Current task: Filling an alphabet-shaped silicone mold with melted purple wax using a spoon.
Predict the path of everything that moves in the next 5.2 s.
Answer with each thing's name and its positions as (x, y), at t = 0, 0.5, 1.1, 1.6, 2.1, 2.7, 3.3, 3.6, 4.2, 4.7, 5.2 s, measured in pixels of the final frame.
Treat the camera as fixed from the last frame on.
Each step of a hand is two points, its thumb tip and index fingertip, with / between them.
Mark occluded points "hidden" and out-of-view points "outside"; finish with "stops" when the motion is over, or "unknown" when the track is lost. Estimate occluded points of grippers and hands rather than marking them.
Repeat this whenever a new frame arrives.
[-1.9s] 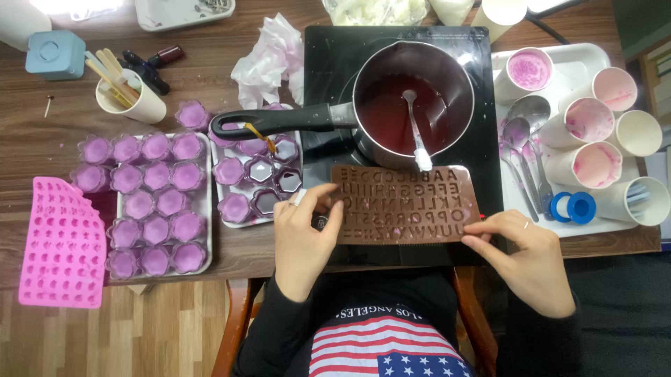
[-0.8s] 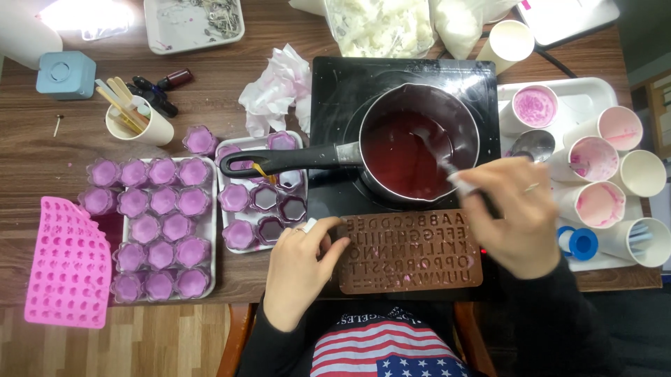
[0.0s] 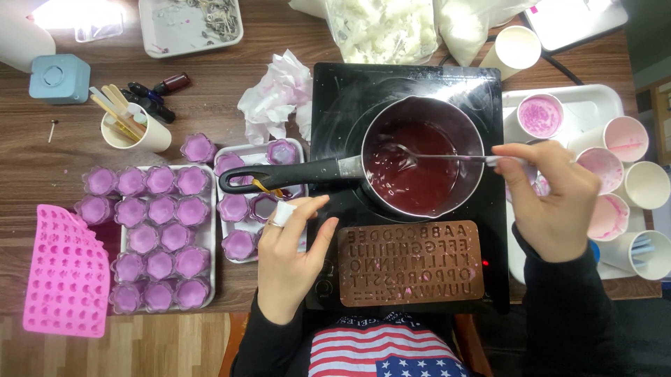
long metal spoon with taped handle: (453, 157) (463, 158) (445, 181) (468, 152) (446, 184) (461, 175) (463, 204) (451, 223) (442, 221) (444, 223) (452, 226)
left hand: (332, 221)/(322, 200) (331, 201)/(325, 182) (332, 197)/(322, 174) (330, 197)/(321, 172) (331, 197)/(321, 172) (331, 204)/(325, 184) (337, 226)/(332, 179) (328, 230)/(329, 185) (323, 232)/(328, 189) (322, 231)/(329, 193) (324, 231)/(334, 196)
right hand: (500, 158)/(501, 147) (504, 162)/(500, 155) (514, 178)/(508, 173) (510, 160)/(510, 161) (509, 182)/(500, 180) (542, 181)/(533, 183) (548, 209)/(537, 210) (525, 218)/(515, 218) (507, 218)/(500, 215) (511, 220)/(505, 218) (521, 228)/(517, 225)

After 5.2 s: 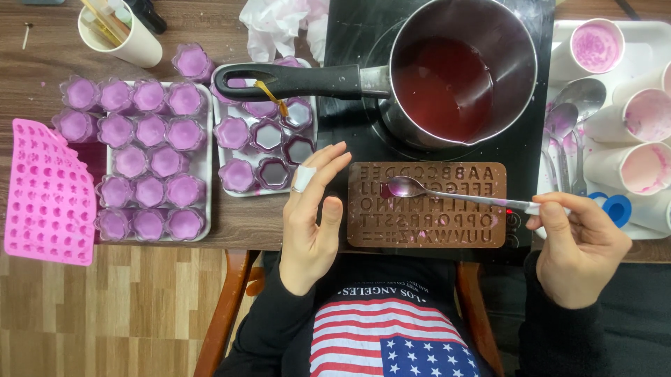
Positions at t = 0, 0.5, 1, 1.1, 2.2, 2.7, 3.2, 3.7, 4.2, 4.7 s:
long metal spoon with taped handle: (472, 198) (481, 207) (475, 210) (473, 204) (471, 205) (464, 201) (469, 200) (499, 198) (536, 124) (500, 118)
left hand: (339, 198)/(348, 158) (340, 197)/(349, 160) (338, 197)/(346, 159) (338, 198)/(346, 160) (340, 196)/(348, 160) (342, 197)/(348, 160) (340, 196)/(347, 160) (337, 195)/(344, 159) (342, 193)/(348, 156) (358, 185)/(358, 149)
right hand: (546, 203)/(540, 199) (557, 215)/(552, 213) (554, 220)/(557, 218) (548, 216)/(550, 214) (550, 212)/(549, 210) (536, 201)/(533, 204) (542, 204)/(542, 205) (594, 204)/(585, 209) (634, 166)/(621, 163) (581, 133)/(570, 135)

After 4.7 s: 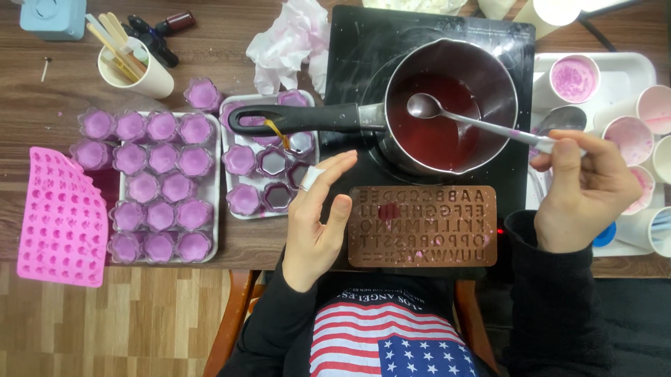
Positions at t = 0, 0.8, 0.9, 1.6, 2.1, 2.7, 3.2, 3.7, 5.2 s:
long metal spoon with taped handle: (489, 127) (463, 151) (461, 153) (477, 146) (469, 192) (453, 200) (450, 201) (451, 204) (449, 216)
left hand: (351, 194)/(351, 159) (356, 191)/(357, 155) (356, 191)/(357, 155) (351, 195)/(345, 148) (344, 197)/(342, 151) (335, 195)/(336, 154) stops
right hand: (565, 140)/(556, 142) (519, 147)/(512, 148) (518, 149)/(510, 149) (566, 155)/(552, 158) (554, 194)/(541, 196) (522, 199)/(513, 196) (516, 199)/(508, 193) (517, 202)/(510, 200) (519, 216)/(515, 216)

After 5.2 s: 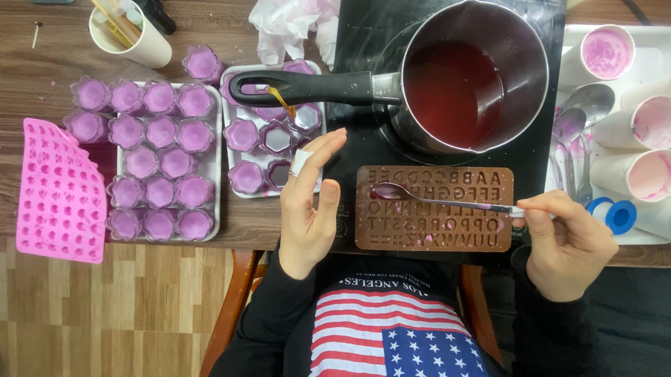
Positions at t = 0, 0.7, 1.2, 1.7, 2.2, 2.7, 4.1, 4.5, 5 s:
long metal spoon with taped handle: (455, 203) (459, 198) (452, 194) (446, 198) (448, 204) (454, 196) (506, 127) (479, 135) (480, 134)
left hand: (337, 180)/(341, 137) (335, 178)/(340, 138) (335, 179)/(341, 140) (336, 181)/(341, 141) (335, 180)/(340, 140) (335, 180)/(339, 141) (351, 180)/(352, 140) (361, 182)/(355, 138) (357, 183)/(349, 135)
right hand: (528, 205)/(524, 205) (536, 202)/(536, 198) (520, 198)/(520, 200) (515, 200)/(516, 201) (520, 201)/(520, 201) (528, 195)/(530, 193) (592, 143)/(584, 141) (542, 138)/(535, 137) (564, 141)/(551, 142)

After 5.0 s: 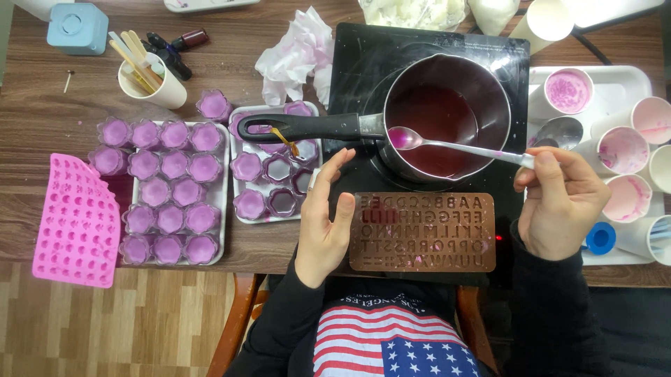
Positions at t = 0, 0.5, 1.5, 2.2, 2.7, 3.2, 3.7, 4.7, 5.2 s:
long metal spoon with taped handle: (468, 150) (479, 146) (450, 205) (449, 203) (449, 202) (448, 205) (444, 213) (449, 206) (445, 210)
left hand: (351, 193)/(345, 151) (350, 192)/(344, 150) (344, 188)/(343, 150) (338, 187)/(339, 149) stops
right hand: (544, 155)/(533, 156) (559, 159)/(548, 159) (519, 203)/(511, 200) (510, 200)/(503, 194) (511, 200)/(506, 195) (511, 206)/(506, 198) (503, 217)/(501, 210) (510, 213)/(511, 213) (510, 215)/(511, 214)

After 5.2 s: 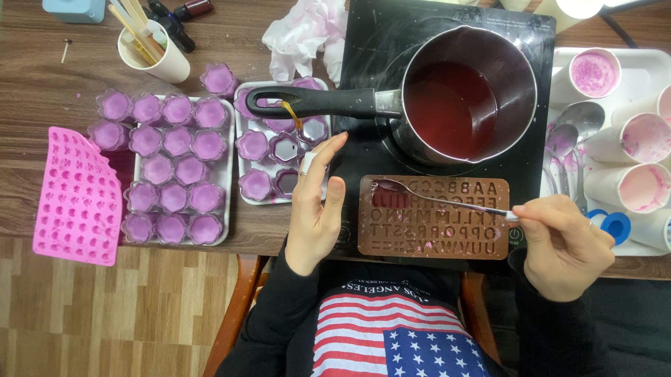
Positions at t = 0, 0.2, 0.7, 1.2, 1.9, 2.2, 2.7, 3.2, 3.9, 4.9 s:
long metal spoon with taped handle: (451, 202) (447, 198) (451, 210) (458, 211) (454, 211) (474, 207) (452, 216) (473, 219) (463, 216) (471, 205)
right hand: (519, 208)/(521, 207) (511, 204)/(513, 205) (522, 214)/(520, 214) (524, 215)/(522, 213) (514, 215)/(513, 211) (540, 211)/(540, 206) (516, 216)/(514, 211) (543, 216)/(544, 212) (531, 212)/(532, 208) (536, 206)/(536, 201)

